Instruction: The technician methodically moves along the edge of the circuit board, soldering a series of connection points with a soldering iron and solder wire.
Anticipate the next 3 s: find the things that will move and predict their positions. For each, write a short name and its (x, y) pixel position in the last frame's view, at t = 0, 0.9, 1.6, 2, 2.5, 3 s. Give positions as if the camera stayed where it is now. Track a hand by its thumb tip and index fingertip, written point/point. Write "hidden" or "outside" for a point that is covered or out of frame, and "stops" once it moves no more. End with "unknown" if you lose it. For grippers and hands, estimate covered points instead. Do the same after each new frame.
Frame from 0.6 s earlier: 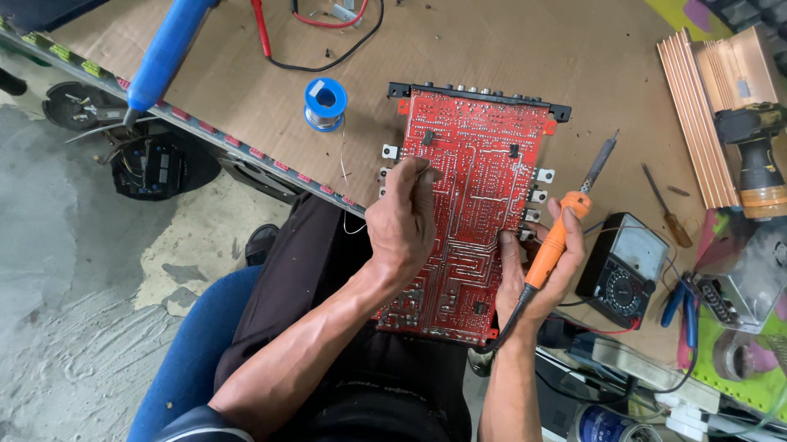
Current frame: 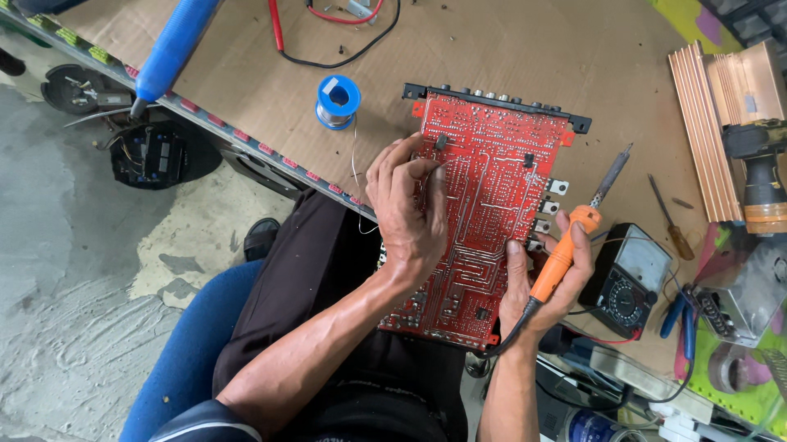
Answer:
orange-handled soldering iron: (574, 238) (500, 253) (499, 251) (498, 249) (496, 248) (502, 250)
right hand: (517, 239)/(583, 224) (495, 280)/(511, 260) (502, 277)/(512, 258) (501, 276)/(510, 257) (494, 273)/(507, 255) (501, 275)/(514, 255)

